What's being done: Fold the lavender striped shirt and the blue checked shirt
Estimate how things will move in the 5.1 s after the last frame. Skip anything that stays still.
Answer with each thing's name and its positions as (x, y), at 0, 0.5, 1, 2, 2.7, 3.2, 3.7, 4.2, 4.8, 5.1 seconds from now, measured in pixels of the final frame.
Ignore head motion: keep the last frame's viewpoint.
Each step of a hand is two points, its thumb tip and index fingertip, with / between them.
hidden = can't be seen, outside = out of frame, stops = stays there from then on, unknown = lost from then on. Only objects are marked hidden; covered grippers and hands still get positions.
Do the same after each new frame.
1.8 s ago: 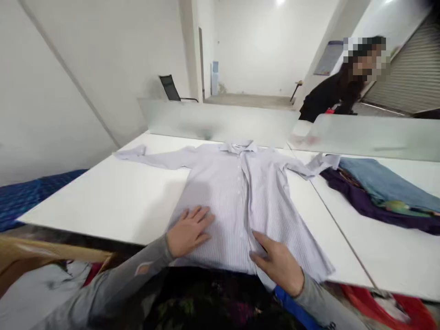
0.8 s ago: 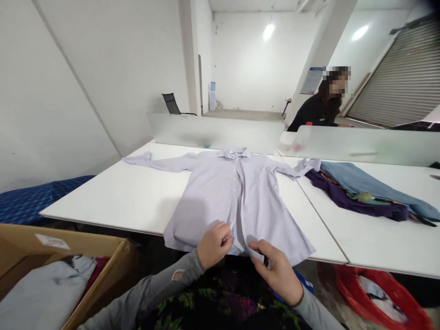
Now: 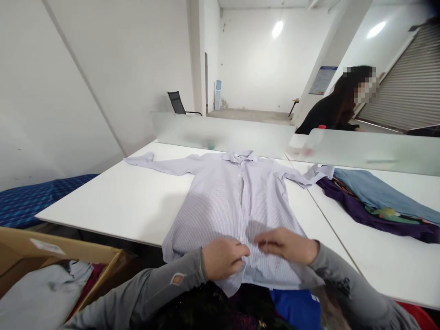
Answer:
left hand: (242, 263)/(246, 258) (249, 247)/(243, 240) (245, 242)/(244, 241) (249, 238)/(252, 226) (209, 259)/(212, 234) (206, 234)/(209, 221) (218, 239)/(220, 220) (214, 260)/(222, 245) (214, 286)/(222, 283) (237, 235)/(242, 228)
right hand: (261, 244)/(252, 245) (243, 176)/(242, 174) (244, 160)/(243, 162) (237, 180)/(236, 174) (268, 230)/(267, 215) (300, 194)/(297, 194) (285, 182)/(287, 181) unknown

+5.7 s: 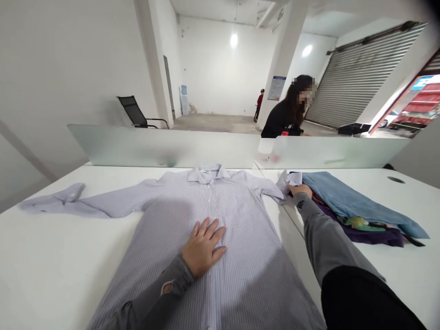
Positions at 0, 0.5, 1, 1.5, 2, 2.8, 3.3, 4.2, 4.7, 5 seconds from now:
left hand: (224, 250)/(225, 229) (224, 249)/(225, 229) (225, 248)/(225, 227) (187, 206)/(187, 193) (181, 177)/(181, 177) (169, 196)/(171, 188) (160, 196)/(163, 190) (163, 215)/(167, 209) unknown
right hand: (290, 185)/(292, 190) (334, 170)/(325, 168) (234, 165)/(232, 162) (249, 193)/(244, 189) (263, 191)/(261, 187) (258, 191)/(255, 189) (235, 195)/(237, 187) stops

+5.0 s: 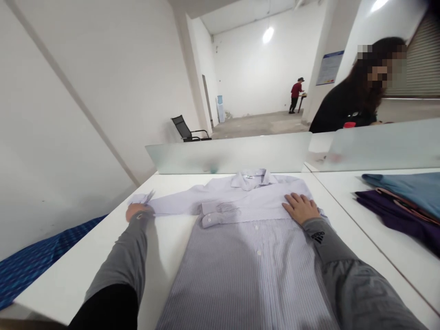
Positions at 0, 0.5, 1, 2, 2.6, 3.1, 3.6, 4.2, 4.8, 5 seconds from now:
right hand: (284, 203)/(286, 195) (286, 202)/(286, 194) (300, 192)/(296, 194) (290, 226)/(281, 218) (289, 205)/(287, 203) (298, 212)/(300, 205) (266, 209)/(269, 199) (272, 205)/(279, 196) (271, 208)/(275, 199) (272, 207)/(275, 199)

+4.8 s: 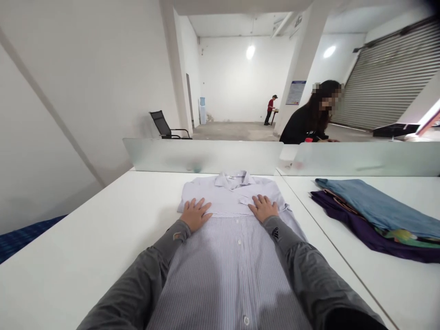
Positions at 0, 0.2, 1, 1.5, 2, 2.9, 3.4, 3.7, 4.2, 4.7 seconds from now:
lavender striped shirt: (235, 238) (235, 238) (235, 238) (235, 238) (238, 237) (236, 253) (240, 253) (239, 254) (248, 303) (238, 219)
left hand: (212, 215)/(211, 204) (211, 213)/(209, 202) (202, 288)/(208, 260) outside outside outside outside outside/(157, 328) outside (193, 191)/(188, 194)
right hand: (250, 204)/(253, 196) (250, 203)/(253, 197) (271, 260)/(266, 240) outside unknown

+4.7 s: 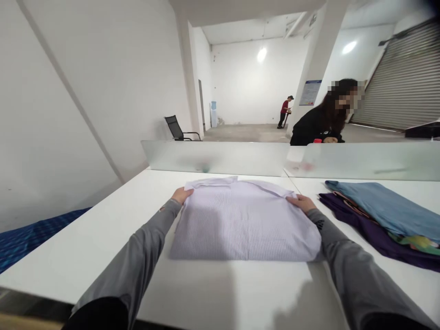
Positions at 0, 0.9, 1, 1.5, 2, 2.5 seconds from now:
lavender striped shirt: (242, 218) (240, 225) (239, 237) (232, 250) (215, 237) (208, 231)
left hand: (199, 188)/(195, 191) (191, 225)/(193, 215) (185, 221)/(190, 214) (226, 249)/(231, 234) unknown
right hand: (286, 197)/(289, 200) (296, 230)/(294, 222) (296, 251)/(293, 242) (290, 258)/(267, 252) (208, 198)/(207, 201) (214, 207)/(213, 198)

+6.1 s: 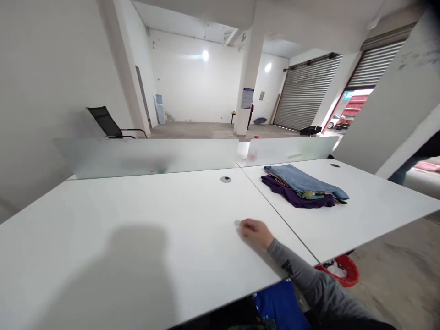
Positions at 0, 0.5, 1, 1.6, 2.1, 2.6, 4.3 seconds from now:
blue checked shirt: (302, 181) (291, 180) (272, 180) (207, 226) (231, 230) (210, 205) (183, 205)

